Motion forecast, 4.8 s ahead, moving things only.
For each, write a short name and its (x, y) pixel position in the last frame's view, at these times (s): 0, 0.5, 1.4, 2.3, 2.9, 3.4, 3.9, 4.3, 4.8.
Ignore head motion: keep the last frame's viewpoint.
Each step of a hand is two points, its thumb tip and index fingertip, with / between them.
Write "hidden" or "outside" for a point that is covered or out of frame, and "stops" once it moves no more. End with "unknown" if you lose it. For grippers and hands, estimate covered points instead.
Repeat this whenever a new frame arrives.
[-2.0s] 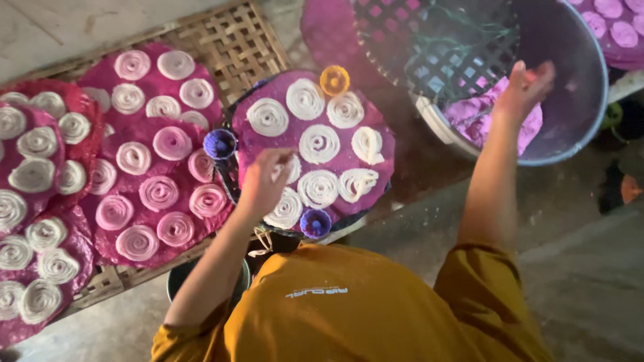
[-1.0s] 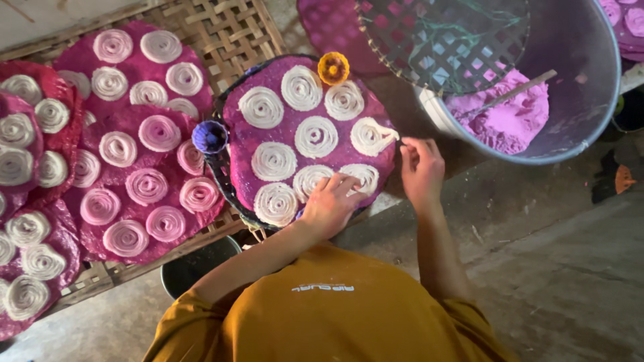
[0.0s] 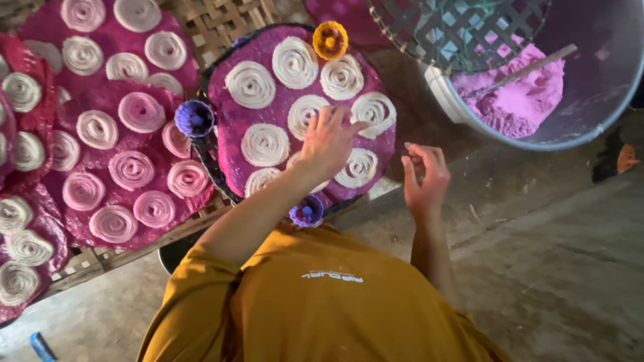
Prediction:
pink mesh sheet with dough coils: (304, 119) (304, 119) (304, 119) (304, 119) (301, 127) (65, 51) (35, 82) stops
black woven tray: hidden hidden hidden hidden (298, 126) (298, 126) (298, 126) (276, 127) outside
blue plastic cone: (194, 118) (191, 120) (193, 146) hidden hidden hidden hidden hidden hidden
purple plastic cone: (306, 210) (306, 210) (332, 18) hidden hidden hidden hidden hidden hidden
left hand: (348, 141)/(365, 125) (220, 142)/(194, 112) (227, 152)/(160, 114) (234, 152)/(206, 112) (200, 151)/(198, 121) outside (165, 156)/(152, 140) (199, 151)/(182, 132) (156, 119)/(147, 90)
right hand: (407, 158)/(409, 147) (368, 180)/(373, 166) (319, 40)/outside (417, 146)/(432, 135) (366, 96)/(371, 98) outside (361, 105)/(376, 93) (364, 125)/(375, 120) (463, 48)/(469, 39)

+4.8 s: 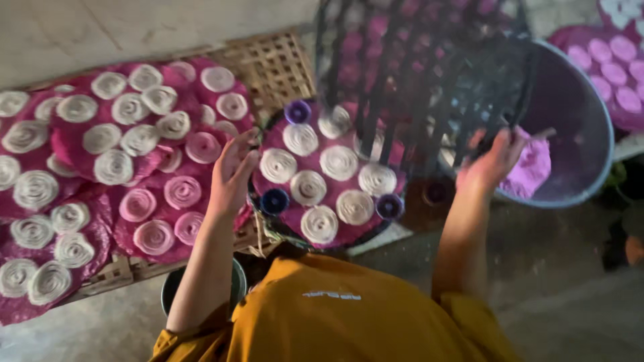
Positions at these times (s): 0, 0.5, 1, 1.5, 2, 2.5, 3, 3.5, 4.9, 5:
pink mesh sheet with dough coils: (327, 176) (327, 176) (327, 176) (327, 176) (327, 176) (327, 176) (327, 176) (362, 166) (154, 211) (154, 211)
black woven tray: (423, 75) (479, 78) stops
purple plastic cone: (297, 112) (316, 112) (300, 200) hidden hidden hidden hidden hidden hidden hidden
dark blue plastic cone: (274, 202) (274, 202) (298, 207) hidden hidden hidden hidden hidden hidden hidden
purple plastic cone: (389, 207) (389, 207) (392, 206) (371, 207) hidden hidden hidden hidden hidden hidden
left hand: (254, 157)/(251, 135) (324, 127)/(304, 93) (307, 219)/(296, 177) (348, 235)/(336, 178) (335, 211)/(326, 176) (315, 214)/(300, 185) (307, 214)/(292, 186) (298, 201)/(288, 179) (34, 287)/(22, 273) (50, 296)/(36, 287)
right hand: (502, 133)/(507, 127) (405, 198)/(437, 169) (382, 215)/(401, 189) (359, 217)/(376, 187) (439, 188)/(470, 177) (382, 127)/(386, 126) (385, 127)/(388, 125) (426, 136)/(423, 124) (251, 171)/(250, 143) (277, 184)/(274, 168)

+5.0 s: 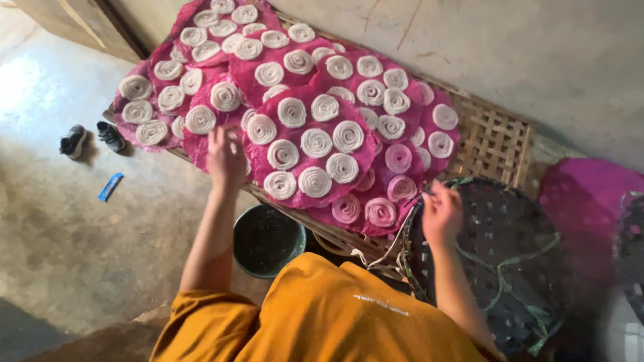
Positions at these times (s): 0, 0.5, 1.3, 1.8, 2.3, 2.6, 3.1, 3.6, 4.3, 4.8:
black woven tray with green string: (488, 266) (488, 266) (544, 243) outside outside outside outside outside outside outside
white dough coil: hidden hidden hidden hidden hidden hidden outside outside (617, 358) (520, 327)
left hand: (233, 139)/(233, 126) (398, 198)/(406, 179) (431, 187)/(439, 175) (600, 210)/(616, 193) (470, 203)/(479, 176) (584, 242)/(581, 226) outside outside (641, 229)/(638, 222) (616, 257)/(599, 245)
right hand: (423, 194)/(434, 182) (557, 353)/(594, 359) (590, 357)/outside outside (637, 320)/outside outside outside outside (627, 361)/(635, 348) (578, 356)/(588, 348)

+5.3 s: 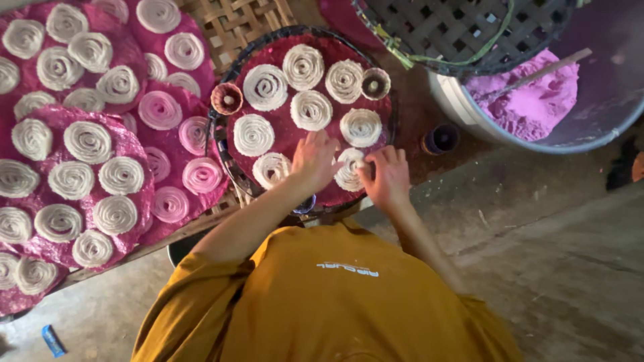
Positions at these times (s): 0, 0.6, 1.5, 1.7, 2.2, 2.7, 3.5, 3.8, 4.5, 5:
red mesh sheet with dough coils: (307, 119) (307, 119) (307, 119) (307, 119) (307, 119) (307, 119) (326, 146) (303, 157) (125, 171) (125, 171)
black woven tray: (304, 121) (304, 121) (304, 121) (304, 121) (304, 121) (304, 121) (304, 121) (304, 121) (304, 121) (298, 136)
reddish orange plastic cone: (226, 98) (226, 98) (250, 120) hidden hidden hidden hidden hidden hidden hidden
brown plastic cone: (374, 83) (374, 83) (317, 186) (336, 172) (450, 141) (447, 148) stops
blue plastic cone: (304, 203) (304, 203) (312, 193) (330, 177) hidden hidden hidden hidden hidden hidden
white dough coil: (351, 169) (361, 167) (361, 167) (361, 167) (361, 167) (361, 167) (366, 186) (341, 199) (206, 209) hidden
left hand: (342, 163)/(336, 151) (334, 148)/(327, 134) (249, 114)/(262, 109) (318, 186)/(329, 136) (291, 163)/(269, 122) (235, 137)/(233, 131) (254, 134)/(247, 131) (226, 149)/(222, 139) (55, 207)/(25, 203) (214, 157)/(205, 144)
right hand: (359, 168)/(368, 159) (374, 132)/(384, 111) (308, 202)/(307, 168) (324, 192)/(338, 153) (431, 141)/(463, 129) (386, 127)/(390, 113) (391, 123)/(393, 110) (396, 124)/(397, 112) (372, 153)/(374, 141) (373, 160)/(386, 144)

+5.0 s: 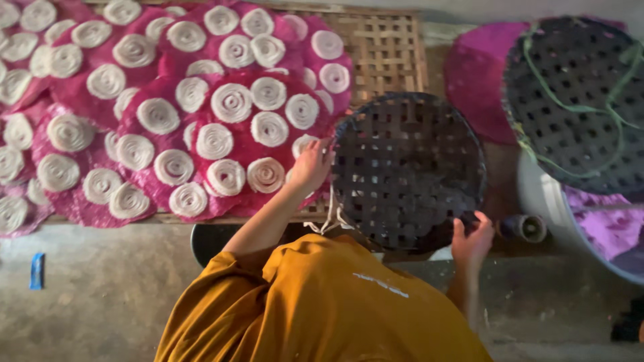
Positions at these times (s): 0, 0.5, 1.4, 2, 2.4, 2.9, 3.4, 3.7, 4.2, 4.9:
red mesh sheet with dough coils: hidden hidden (411, 180) (411, 180) (411, 180) (411, 180) (411, 180) (411, 180) (411, 180) (396, 181)
black woven tray: (408, 171) (392, 156) (567, 123) stops
dark blue plastic cone: hidden hidden (345, 160) (369, 187) (436, 220) (523, 238) hidden hidden hidden hidden
purple plastic cone: hidden hidden (432, 117) (455, 148) (477, 237) (545, 260) (539, 255) (555, 257) hidden hidden
pink plastic cone: hidden hidden (457, 221) (457, 221) (477, 230) (552, 251) (547, 241) hidden hidden hidden
stack of plastic cones: (521, 228) (521, 228) (521, 228) (521, 228) (521, 228) (527, 233) (535, 239) (559, 239) (585, 242) (520, 230)
left hand: (330, 156)/(327, 143) (295, 156)/(294, 135) (352, 174)/(349, 138) (374, 206)/(369, 167) (428, 237)/(449, 200) (507, 254)/(536, 228) (510, 245)/(528, 220) (506, 242)/(528, 218) (430, 204)/(439, 178) (334, 164)/(333, 160)
right hand: (456, 221)/(476, 212) (475, 214)/(483, 202) (591, 187)/(599, 166) (444, 149)/(465, 129) (452, 237)/(483, 218) (522, 249)/(570, 245) (520, 247)/(564, 244) (523, 238)/(563, 238) (522, 243)/(542, 231) (460, 176)/(462, 174)

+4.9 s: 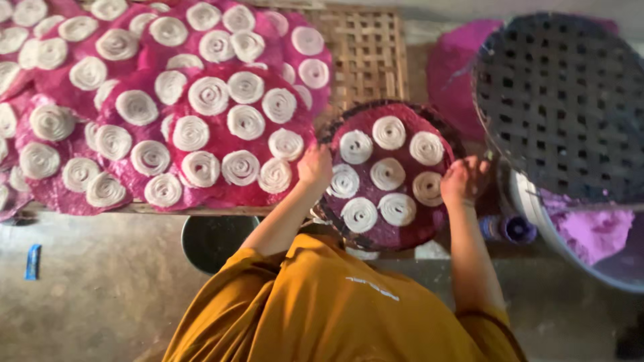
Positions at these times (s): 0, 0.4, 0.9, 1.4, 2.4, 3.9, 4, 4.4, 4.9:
red mesh sheet with dough coils: (387, 176) (389, 182) (345, 99) (278, 52) hidden hidden hidden hidden hidden
dark woven tray with white string: (387, 178) (387, 178) (387, 178) (387, 178) (327, 129) outside outside outside outside
stack of plastic cones: (506, 229) (506, 229) (506, 229) (506, 229) (506, 229) (567, 216) (605, 222) outside outside
left hand: (325, 159)/(325, 155) (341, 163)/(333, 158) (276, 66)/(278, 62) (282, 177)/(281, 175) (250, 195)/(232, 172) (477, 203)/(461, 191) (490, 217)/(470, 186) outside (629, 212)/(608, 194)
right hand: (451, 171)/(452, 169) (454, 168)/(457, 166) (417, 60)/(421, 58) (394, 163)/(399, 153) (398, 220)/(404, 196) outside outside outside outside

